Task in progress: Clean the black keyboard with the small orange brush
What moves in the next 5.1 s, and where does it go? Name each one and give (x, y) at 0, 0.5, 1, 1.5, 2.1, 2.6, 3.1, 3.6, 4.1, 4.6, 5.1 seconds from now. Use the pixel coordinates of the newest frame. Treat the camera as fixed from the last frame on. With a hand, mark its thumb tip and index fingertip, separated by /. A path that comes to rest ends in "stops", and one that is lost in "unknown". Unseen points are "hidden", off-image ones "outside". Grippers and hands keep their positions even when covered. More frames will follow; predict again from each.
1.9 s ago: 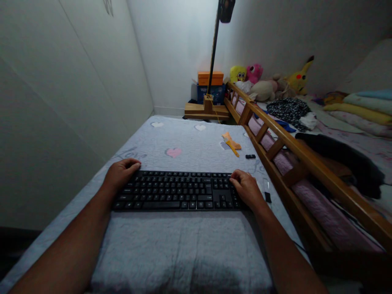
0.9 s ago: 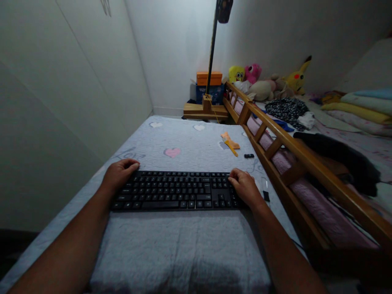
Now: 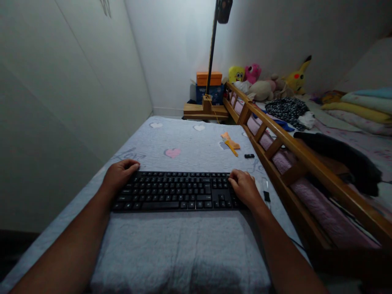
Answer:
right hand: (231, 179)/(230, 181) (245, 172)/(240, 172) (260, 170)/(255, 166) (256, 156)/(251, 154) (251, 158)/(249, 155) (247, 158)/(245, 154) (248, 159)/(246, 158) (248, 153)/(247, 153) (238, 176)/(235, 176) (237, 178)/(234, 180) (236, 178)/(234, 180)

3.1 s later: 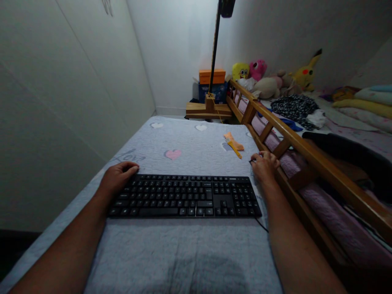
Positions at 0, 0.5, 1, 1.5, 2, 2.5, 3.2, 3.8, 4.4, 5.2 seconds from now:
right hand: (252, 161)/(251, 161) (253, 156)/(251, 156) (242, 181)/(239, 181) (240, 182)/(238, 185) stops

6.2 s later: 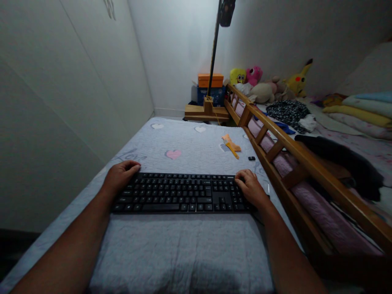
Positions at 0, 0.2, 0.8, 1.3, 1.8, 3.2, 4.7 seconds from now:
right hand: (236, 180)/(235, 182) (236, 180)/(235, 181) (245, 166)/(243, 168) (252, 161)/(250, 155) (251, 161)/(249, 159) (242, 181)/(240, 183) (241, 181)/(239, 184)

